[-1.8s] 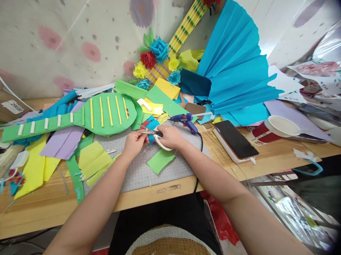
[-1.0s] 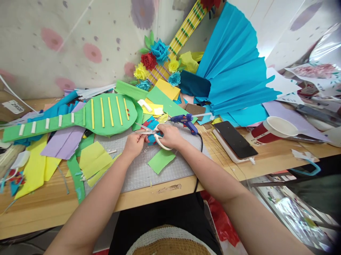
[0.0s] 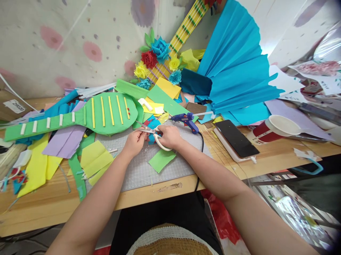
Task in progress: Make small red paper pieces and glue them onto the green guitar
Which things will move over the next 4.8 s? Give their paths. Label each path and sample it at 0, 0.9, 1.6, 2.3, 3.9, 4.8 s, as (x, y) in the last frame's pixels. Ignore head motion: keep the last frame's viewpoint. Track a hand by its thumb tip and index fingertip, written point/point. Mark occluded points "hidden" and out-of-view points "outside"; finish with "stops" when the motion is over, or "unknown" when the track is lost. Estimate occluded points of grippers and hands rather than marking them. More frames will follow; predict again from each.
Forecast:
white-handled scissors: (156, 134) (151, 129) (152, 128) (156, 132) (153, 131) (156, 132)
left hand: (146, 132)/(147, 138) (159, 130)/(154, 121) (160, 128)/(154, 121) (148, 127)/(147, 131) (150, 125)/(147, 133) (147, 131)/(148, 134)
right hand: (155, 136)/(159, 135) (149, 131)/(148, 131) (150, 130)/(150, 131) (154, 137)/(157, 134) (153, 134)/(157, 134) (153, 137)/(160, 134)

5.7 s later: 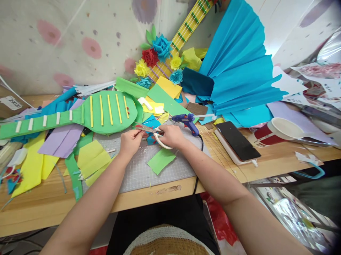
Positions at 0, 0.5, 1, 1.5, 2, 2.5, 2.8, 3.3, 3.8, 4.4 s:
white-handled scissors: (156, 132) (157, 131) (155, 133) (156, 132) (165, 129) (166, 134) (181, 130) stops
red paper strip: (140, 130) (147, 130) (143, 130) (147, 129) (146, 128) (146, 128) (145, 127) (147, 128) (151, 130) (151, 130)
left hand: (144, 132)/(147, 132) (143, 130)/(147, 132) (142, 132)/(145, 137) (144, 130)/(147, 134) (140, 127)/(142, 132) (138, 126)/(141, 125) (135, 124)/(139, 126) (142, 129)/(145, 132) (147, 129)/(150, 126) (143, 129)/(144, 134)
right hand: (153, 136)/(160, 135) (154, 135)/(160, 134) (151, 137)/(158, 135) (155, 132)/(162, 135) (170, 132)/(173, 131) (173, 129)/(173, 131) (222, 137)/(223, 131) (217, 136)/(218, 134) (168, 135)/(167, 134) (163, 136)/(161, 135)

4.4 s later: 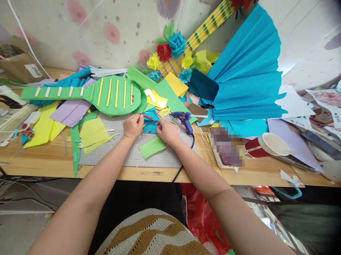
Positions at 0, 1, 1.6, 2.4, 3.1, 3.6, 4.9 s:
red paper strip: (149, 119) (143, 115) (143, 115) (146, 111) (140, 116) (149, 123) (150, 113)
small white paper piece: hidden hidden hidden (159, 116) (154, 119) (153, 119) (152, 120)
left hand: (142, 116)/(142, 122) (131, 112)/(132, 115) (135, 113)/(134, 117) (146, 109)/(146, 111) (143, 115)/(141, 115) (153, 121)/(152, 121) (150, 120)/(148, 118)
right hand: (159, 127)/(158, 126) (146, 134)/(148, 132) (156, 129)/(155, 127) (161, 120)/(160, 121) (152, 120)/(153, 120) (152, 121)/(152, 121) (151, 121)/(151, 122)

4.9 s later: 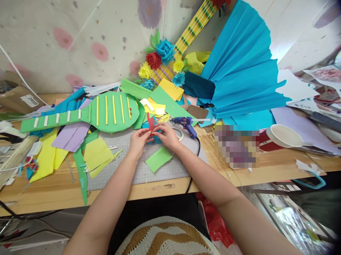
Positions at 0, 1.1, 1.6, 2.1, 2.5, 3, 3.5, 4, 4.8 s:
white-handled scissors: (178, 133) (178, 133) (178, 133) (178, 133) (165, 131) (163, 129) (160, 127) (155, 137) (155, 136)
red paper strip: (151, 125) (129, 119) (149, 136) stops
small white paper piece: (153, 131) (155, 129) (157, 124) (156, 126) (144, 127) (143, 129) (143, 128) (141, 131) (140, 131)
left hand: (152, 131)/(149, 130) (141, 130)/(133, 121) (149, 131)/(144, 124) (152, 131)/(150, 124) (146, 127)/(147, 125) (145, 129)/(147, 126) (145, 130)/(143, 123) (143, 132)/(145, 130) (143, 131)/(144, 128)
right hand: (153, 132)/(153, 133) (155, 129)/(156, 131) (159, 126)/(159, 129) (157, 125)/(157, 129) (168, 133)/(168, 131) (164, 131)/(167, 129) (154, 136)/(160, 126) (152, 147)/(159, 138) (151, 146)/(158, 139)

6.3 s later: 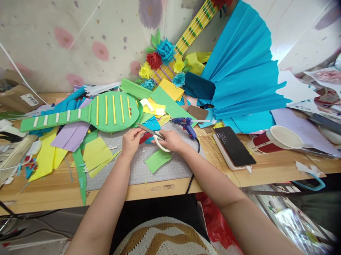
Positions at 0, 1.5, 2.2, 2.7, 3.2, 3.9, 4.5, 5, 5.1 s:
white-handled scissors: (155, 135) (156, 137) (157, 136) (162, 131) (164, 133) (168, 139) stops
blue hot glue gun: (184, 123) (184, 123) (184, 123) (184, 123) (184, 123) (184, 122) (170, 124) (171, 127) (171, 128)
small white paper piece: (142, 130) (142, 133) (143, 133) (145, 131) (134, 125) (143, 130) (146, 132) (148, 134) (148, 134)
left hand: (143, 131)/(145, 131) (143, 133)/(146, 135) (144, 133)/(147, 137) (144, 132)/(146, 130) (135, 125)/(135, 122) (143, 128)/(145, 128) (145, 130)/(144, 129) (148, 133)/(147, 131) (148, 133)/(147, 130)
right hand: (152, 142)/(160, 140) (152, 146)/(159, 139) (153, 145)/(160, 140) (158, 134)/(164, 136) (169, 136)/(171, 128) (181, 130)/(187, 126) (168, 129)/(171, 134) (169, 134)/(174, 135) (169, 134)/(173, 135)

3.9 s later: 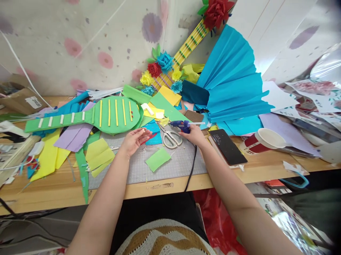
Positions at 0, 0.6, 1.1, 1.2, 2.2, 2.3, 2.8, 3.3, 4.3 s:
blue hot glue gun: (182, 125) (170, 126) (170, 129) (170, 129) (171, 129) (171, 129) (171, 128) (181, 124) (181, 126)
red paper strip: (151, 137) (151, 137) (151, 137) (151, 137) (151, 137) (151, 137) (151, 137) (151, 137) (141, 141)
small white paper piece: (144, 131) (147, 134) (149, 135) (149, 135) (150, 136) (150, 136) (150, 136) (142, 131) (126, 128)
left hand: (144, 130)/(146, 130) (146, 131)/(145, 131) (149, 134)/(148, 132) (149, 134)/(148, 132) (150, 135)/(151, 133) (151, 136)/(152, 133) (151, 136)/(152, 133) (142, 129)/(141, 127) (125, 123)/(124, 123)
right hand: (180, 132)/(185, 128) (167, 131)/(170, 135) (168, 135)/(173, 136) (168, 135)/(172, 136) (169, 135)/(173, 137) (169, 135)/(174, 137) (169, 134)/(170, 136) (177, 128)/(180, 128) (144, 141)/(145, 139)

